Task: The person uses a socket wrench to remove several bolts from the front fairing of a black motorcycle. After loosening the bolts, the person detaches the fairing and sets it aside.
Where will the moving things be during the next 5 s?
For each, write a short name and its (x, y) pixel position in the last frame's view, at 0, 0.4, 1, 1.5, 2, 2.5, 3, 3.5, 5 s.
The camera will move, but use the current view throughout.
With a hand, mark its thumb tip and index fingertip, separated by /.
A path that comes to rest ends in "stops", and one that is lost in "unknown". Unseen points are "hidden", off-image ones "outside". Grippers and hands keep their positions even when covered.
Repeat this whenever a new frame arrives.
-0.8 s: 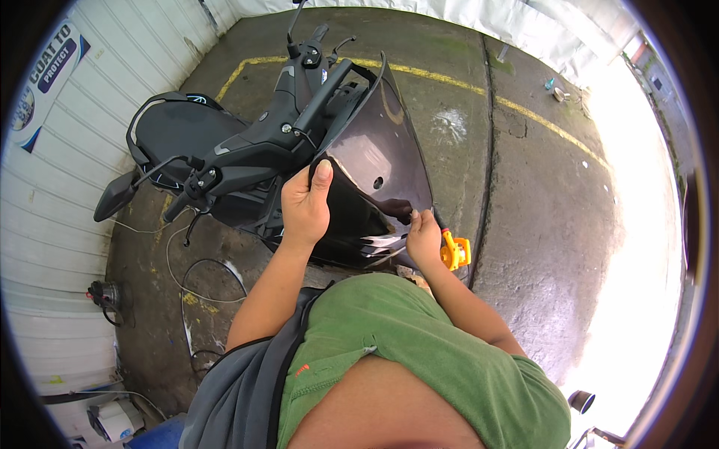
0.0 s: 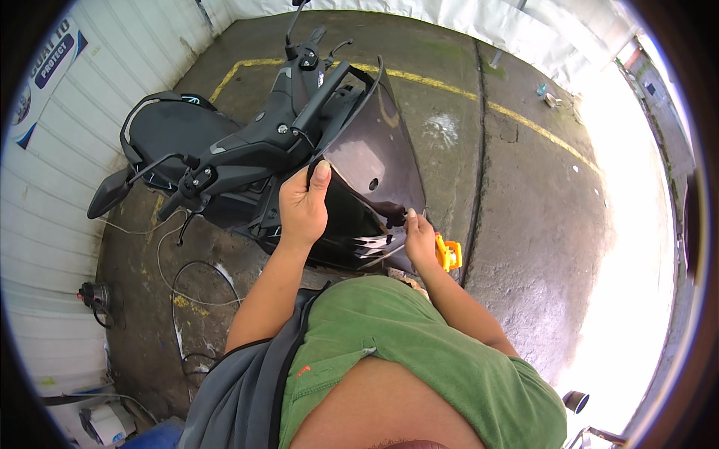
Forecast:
dark tinted motorcycle windscreen fairing: (366, 171) (366, 169) (369, 169) (477, 232) (535, 284) (502, 317) (376, 413) (236, 447) (97, 386)
metal socket wrench: (384, 257) (386, 256) (400, 254) (508, 330) (530, 351) (530, 339) hidden hidden (135, 308)
left hand: (323, 164)/(323, 190) (321, 162)/(321, 191) (310, 153)/(315, 188) (429, 222)/(428, 255) (484, 258)/(498, 270) (434, 331)/(448, 309) (310, 444)/(317, 420) outside (111, 434)/(110, 426)
right hand: (406, 215)/(408, 223) (409, 213)/(408, 225) (427, 212)/(427, 221) (518, 290)/(517, 289) (530, 324)/(528, 323) (515, 317)/(514, 317) (457, 311)/(457, 311) (376, 326)/(379, 328) (130, 310)/(133, 311)

